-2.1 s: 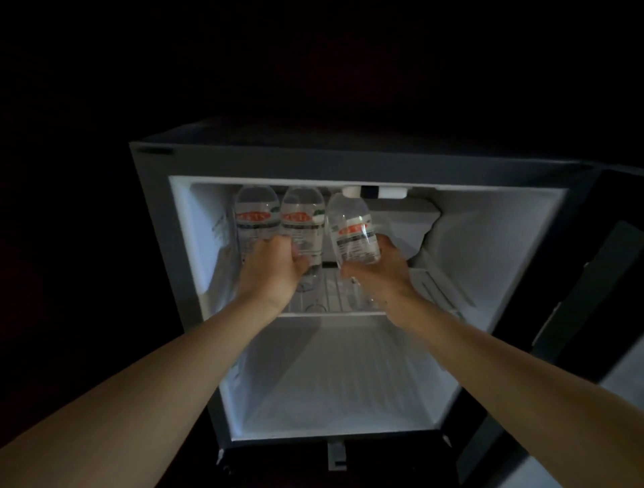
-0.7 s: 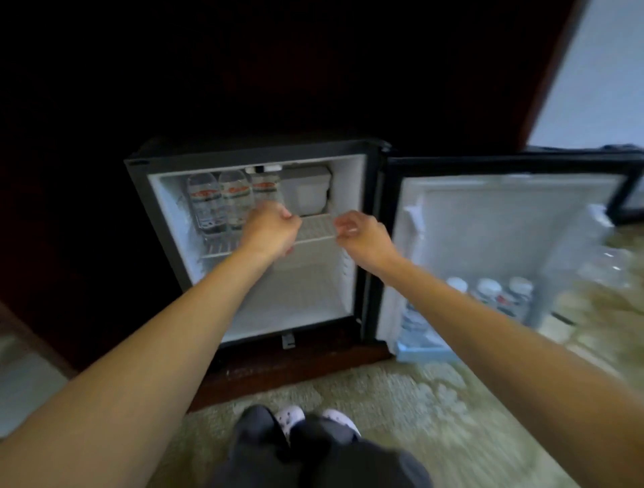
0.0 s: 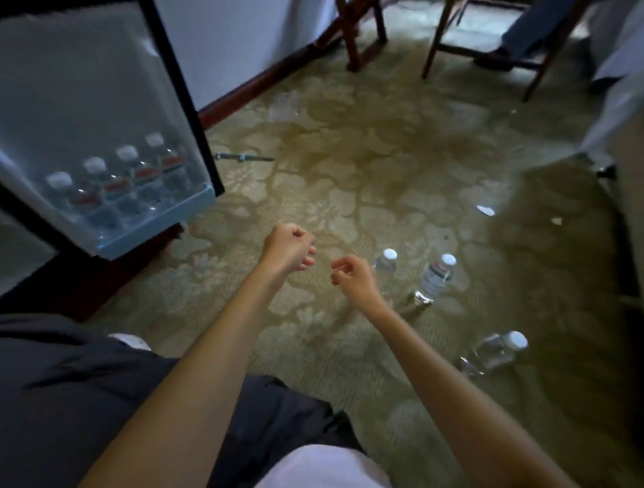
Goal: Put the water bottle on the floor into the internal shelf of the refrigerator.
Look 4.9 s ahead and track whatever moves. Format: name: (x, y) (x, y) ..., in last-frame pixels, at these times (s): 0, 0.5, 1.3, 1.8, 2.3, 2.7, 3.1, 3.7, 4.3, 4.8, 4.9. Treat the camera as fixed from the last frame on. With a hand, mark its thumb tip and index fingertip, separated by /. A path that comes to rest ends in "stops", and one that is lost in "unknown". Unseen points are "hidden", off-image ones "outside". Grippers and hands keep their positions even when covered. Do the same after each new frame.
clear water bottle with white cap: (383, 270) (384, 273) (289, 264) (24, 214) outside outside outside outside outside stops
left hand: (308, 237)/(313, 243) (348, 265)/(356, 269) (276, 267)/(274, 252) (77, 234)/(69, 183) outside outside outside outside outside outside (20, 175)/(36, 186)
right hand: (336, 274)/(330, 269) (384, 270)/(384, 247) (281, 251)/(286, 242) (26, 190)/(1, 180) outside outside outside outside outside outside (100, 182)/(80, 175)

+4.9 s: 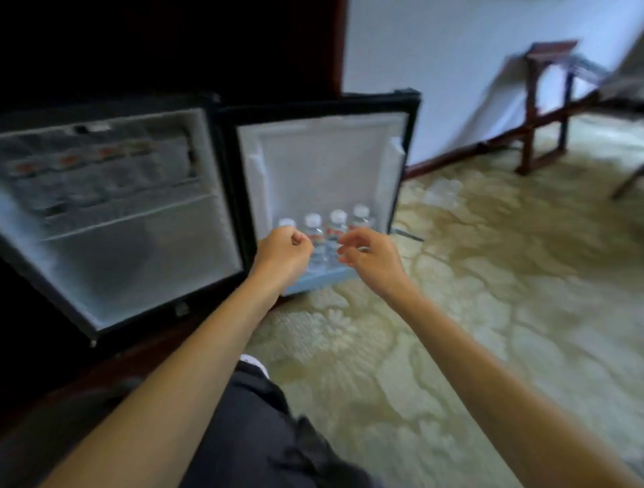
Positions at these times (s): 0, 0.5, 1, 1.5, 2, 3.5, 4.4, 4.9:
clear water bottle with white cap: hidden outside outside outside (548, 448) (173, 170) (174, 153) (174, 152)
left hand: (310, 240)/(314, 250) outside outside outside (515, 458)/(517, 406) (167, 176)/(163, 174) (145, 183)/(150, 177) (153, 186)/(162, 187)
right hand: (346, 254)/(335, 245) outside outside outside (527, 405)/(536, 396) (174, 198)/(188, 181) (162, 180)/(175, 157) (196, 199)/(185, 188)

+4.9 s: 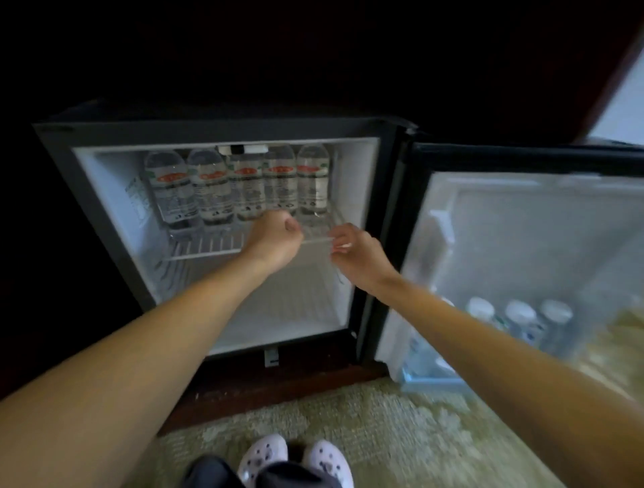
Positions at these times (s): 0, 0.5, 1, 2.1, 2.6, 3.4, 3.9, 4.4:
clear water bottle with white cap: outside outside outside outside (556, 485) (249, 308) (227, 286) (217, 273)
left hand: (295, 229)/(302, 229) outside unknown
right hand: (337, 251)/(325, 233) outside outside outside outside (252, 342)/(251, 315) (223, 310)/(228, 290) (223, 297)/(224, 281)

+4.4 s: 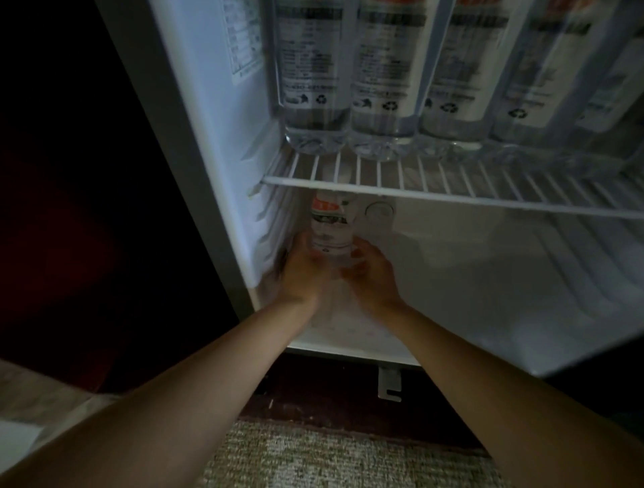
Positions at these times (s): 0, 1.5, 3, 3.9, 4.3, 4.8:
clear water bottle with white cap: (331, 224) hidden hidden hidden (322, 198) (322, 198)
clear water bottle with white cap: hidden hidden hidden hidden (409, 352) (376, 244)

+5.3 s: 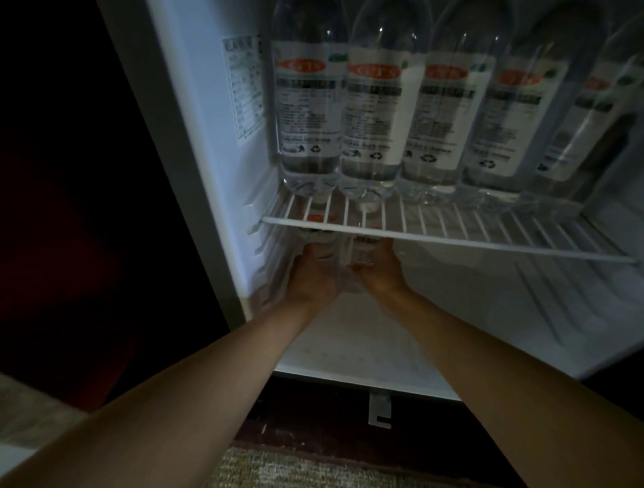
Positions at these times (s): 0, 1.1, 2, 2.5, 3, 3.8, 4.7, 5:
clear water bottle with white cap: hidden hidden hidden hidden hidden hidden (416, 366) (384, 318)
left hand: (333, 266)/(333, 249) (142, 385)/(194, 364) unknown
right hand: (340, 262)/(366, 237) (280, 353)/(258, 343) unknown

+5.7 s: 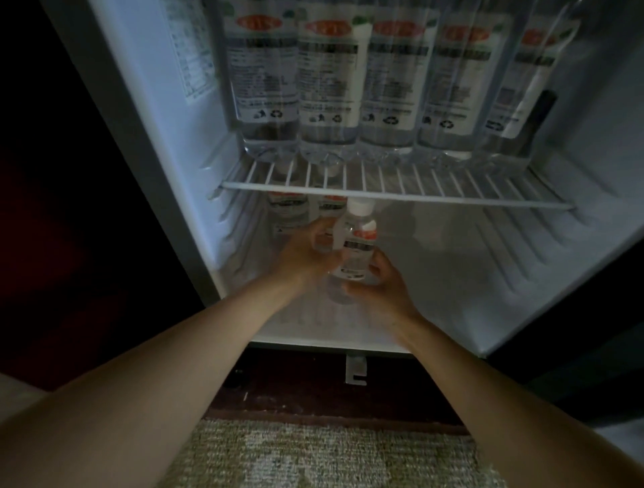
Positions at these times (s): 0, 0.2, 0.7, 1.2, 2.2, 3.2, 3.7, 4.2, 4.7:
clear water bottle with white cap: (354, 252) (365, 237) (367, 223) (363, 217) (368, 248) stops
left hand: (349, 255)/(346, 223) (341, 249)/(353, 238) (346, 238)/(349, 223) (315, 241)/(330, 227) unknown
right hand: (342, 283)/(351, 246) (348, 268)/(373, 224) (342, 253)/(362, 228) (348, 242)/(364, 227) unknown

